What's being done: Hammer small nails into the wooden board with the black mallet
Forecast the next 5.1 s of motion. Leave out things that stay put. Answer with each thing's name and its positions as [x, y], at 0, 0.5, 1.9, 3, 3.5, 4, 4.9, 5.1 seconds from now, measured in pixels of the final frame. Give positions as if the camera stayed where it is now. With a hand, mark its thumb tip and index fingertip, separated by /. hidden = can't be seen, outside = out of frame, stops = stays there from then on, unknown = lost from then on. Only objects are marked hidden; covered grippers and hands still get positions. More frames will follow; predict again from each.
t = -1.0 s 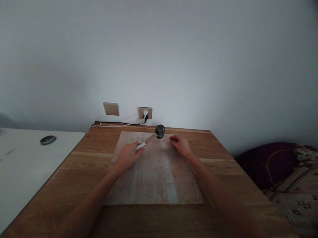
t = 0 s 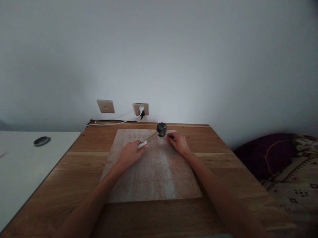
black mallet with white-wrapped wooden handle: [150, 139] [150, 139] [192, 157] [156, 165] [166, 172] [173, 170] stops
pale wooden board: [149, 162] [149, 162] [181, 163] [150, 172] [148, 171] [145, 172] stops
left hand: [145, 146]/[141, 149] [146, 145]/[141, 149] [159, 180]/[156, 167] [102, 203]/[115, 193] [114, 191]/[120, 181] [132, 144]/[133, 140] [134, 141]/[136, 144] [139, 134]/[137, 137]
right hand: [169, 138]/[166, 137] [167, 137]/[166, 138] [217, 175]/[215, 169] [159, 181]/[156, 167] [163, 180]/[162, 170] [171, 178]/[169, 170] [159, 144]/[160, 140] [157, 143]/[158, 140]

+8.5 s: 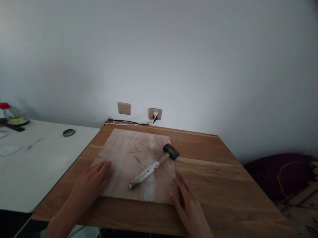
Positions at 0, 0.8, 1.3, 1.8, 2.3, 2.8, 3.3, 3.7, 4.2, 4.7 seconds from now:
black mallet with white-wrapped wooden handle: [157, 165] [157, 165] [181, 176] [197, 178] [194, 179] [195, 171] [190, 166] [193, 180] [193, 181] [189, 171]
pale wooden board: [138, 162] [146, 169] [154, 173] stops
left hand: [108, 172]/[112, 167] [99, 188]/[110, 183] [139, 160]/[139, 159] [146, 156]/[149, 155] [174, 146]/[177, 146] [173, 147]/[175, 146] [161, 142]/[161, 142] [159, 147]/[161, 147] [168, 145]/[170, 145] [168, 146]/[171, 144]
right hand: [173, 193]/[172, 180] [184, 188]/[182, 179] [177, 173]/[176, 178] [194, 181]/[197, 165] [193, 181]/[190, 171] [192, 172]/[189, 167] [189, 166]/[186, 160] [191, 180]/[188, 172] [191, 180]/[188, 173] [186, 171]/[184, 164]

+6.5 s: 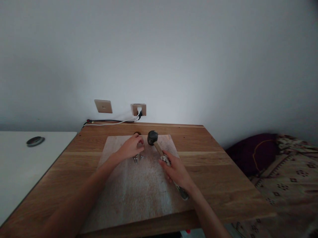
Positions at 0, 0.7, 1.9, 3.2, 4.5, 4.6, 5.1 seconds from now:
black mallet with white-wrapped wooden handle: [164, 159] [169, 169] [169, 169] [156, 159] [157, 161] [152, 158] [153, 158]
left hand: [142, 147]/[143, 145] [143, 142]/[145, 142] [139, 159]/[143, 159] [136, 153]/[139, 151] [131, 144]/[134, 145] [131, 145]/[134, 145] [129, 145]/[129, 143]
right hand: [160, 160]/[159, 153] [165, 170]/[164, 163] [165, 172]/[164, 164] [152, 161]/[151, 154] [152, 165]/[152, 157] [148, 161]/[147, 153] [148, 160]/[147, 153]

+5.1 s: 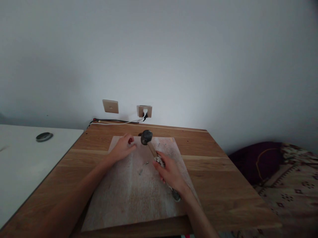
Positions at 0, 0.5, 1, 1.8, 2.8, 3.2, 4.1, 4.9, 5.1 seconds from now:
black mallet with white-wrapped wooden handle: [158, 159] [169, 177] [157, 168] [156, 161] [157, 165] [151, 166] [143, 164] [163, 183] [163, 183]
pale wooden board: [142, 177] [142, 177] [142, 177] [142, 177] [142, 177] [142, 177] [142, 177] [146, 176] [151, 173]
left hand: [134, 146]/[134, 143] [141, 155]/[146, 156] [131, 144]/[133, 145] [140, 173]/[144, 176] [130, 153]/[134, 153] [126, 145]/[127, 145] [123, 145]/[125, 135] unknown
right hand: [154, 162]/[152, 154] [164, 178]/[163, 168] [154, 170]/[154, 162] [155, 163]/[155, 156] [155, 167]/[155, 161] [149, 167]/[149, 160] [140, 163]/[139, 161] [168, 185]/[165, 172] [176, 182]/[174, 171]

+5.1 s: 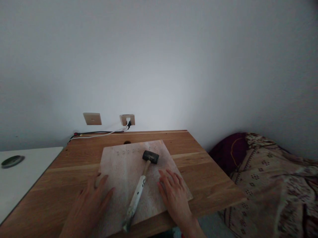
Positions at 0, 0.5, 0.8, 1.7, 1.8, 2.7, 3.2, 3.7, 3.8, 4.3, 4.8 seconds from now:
black mallet with white-wrapped wooden handle: [143, 179] [143, 179] [143, 179] [135, 175] [140, 175] [152, 173] stops
pale wooden board: [137, 178] [180, 165] [181, 165] [136, 172] [135, 172] [132, 174] stops
bunch of small metal nails: [130, 151] [130, 151] [130, 151] [130, 151] [130, 151] [130, 151] [130, 151] [119, 144] [119, 145] [122, 146] [125, 148]
left hand: [107, 192]/[109, 181] [165, 187]/[165, 177] [172, 195]/[172, 183] [114, 202]/[117, 188] [113, 202]/[117, 189] [117, 149]/[123, 150] [121, 148]/[124, 151] [123, 139]/[120, 141] [123, 140]/[120, 143] [127, 148]/[127, 150] [125, 140]/[126, 142]
right hand: [161, 183]/[158, 172] [204, 172]/[204, 164] [222, 180]/[216, 172] [131, 187]/[131, 177] [138, 184]/[137, 176] [149, 146]/[151, 142] [145, 147]/[146, 143] [140, 148]/[141, 145] [138, 148]/[139, 145] [131, 148]/[132, 145] [126, 141]/[122, 142]

